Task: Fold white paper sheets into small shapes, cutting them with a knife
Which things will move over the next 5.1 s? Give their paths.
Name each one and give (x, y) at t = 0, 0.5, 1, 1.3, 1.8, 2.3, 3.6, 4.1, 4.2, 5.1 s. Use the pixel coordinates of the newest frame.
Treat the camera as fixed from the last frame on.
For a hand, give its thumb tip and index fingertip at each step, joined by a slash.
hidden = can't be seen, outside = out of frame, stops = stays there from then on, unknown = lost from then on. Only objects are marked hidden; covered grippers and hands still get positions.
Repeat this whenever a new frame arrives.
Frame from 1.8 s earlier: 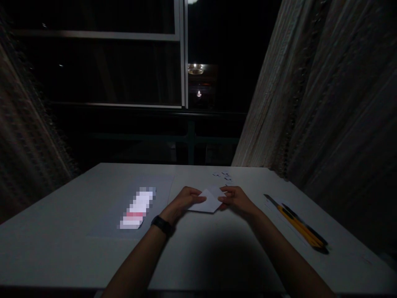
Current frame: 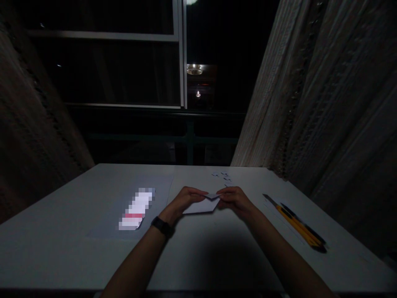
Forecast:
folded white paper: (206, 204) (207, 200) (206, 196) (206, 199) (202, 212) (203, 206) (215, 199) (216, 193) (218, 193) (214, 227)
left hand: (205, 199)/(208, 194) (205, 196)/(206, 194) (204, 194)/(206, 194) (205, 195)/(207, 197) (207, 194)/(207, 196) (205, 189)/(203, 186) (205, 191)/(208, 188) (203, 188)/(205, 183) (204, 187)/(207, 186) (212, 219)/(209, 224)
right hand: (220, 198)/(217, 194) (222, 194)/(219, 190) (224, 187)/(220, 186) (219, 190)/(216, 196) (213, 196)/(214, 205) (209, 201)/(206, 199) (218, 191)/(216, 191) (222, 186)/(221, 188) (225, 185)/(222, 186) (233, 228)/(213, 206)

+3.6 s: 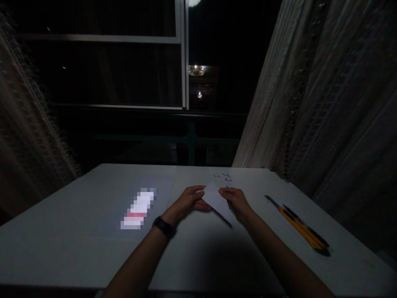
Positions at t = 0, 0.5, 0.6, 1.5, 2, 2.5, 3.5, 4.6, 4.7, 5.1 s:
folded white paper: (216, 199) (217, 194) (219, 194) (215, 228) (212, 223) (208, 185) (208, 184) (207, 208) (209, 203) (210, 209)
left hand: (206, 192)/(209, 189) (204, 189)/(207, 184) (205, 188)/(208, 187) (213, 220)/(210, 225) (204, 196)/(208, 208) (205, 187)/(204, 187) (204, 187)/(202, 187) (211, 200)/(210, 198) (215, 206)/(213, 206) (216, 208)/(212, 211)
right hand: (219, 192)/(218, 192) (223, 187)/(222, 189) (226, 186)/(224, 187) (234, 229)/(214, 207) (229, 219)/(226, 215) (218, 196)/(217, 195) (220, 196)/(217, 191) (213, 203)/(214, 204) (213, 204)/(214, 204) (218, 203)/(219, 203)

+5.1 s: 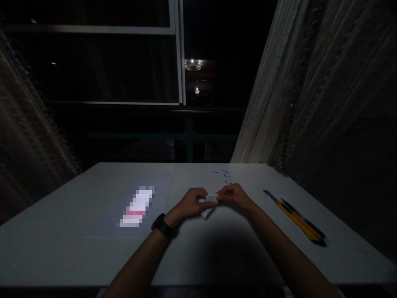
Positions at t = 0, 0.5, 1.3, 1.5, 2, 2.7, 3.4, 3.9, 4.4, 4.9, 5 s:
left hand: (215, 204)/(211, 207) (214, 206)/(214, 207) (216, 203)/(210, 203) (214, 198)/(213, 195) (213, 195)/(216, 190) (213, 194)/(216, 190) (212, 194)/(216, 192) (213, 194)/(216, 192) (216, 197)/(215, 191) (214, 196)/(214, 191) (214, 195)/(214, 191)
right hand: (217, 199)/(218, 199) (217, 201)/(217, 203) (218, 196)/(220, 199) (216, 196)/(219, 198) (215, 189)/(219, 188) (216, 187)/(219, 187) (215, 187)/(219, 188) (216, 187)/(219, 189) stops

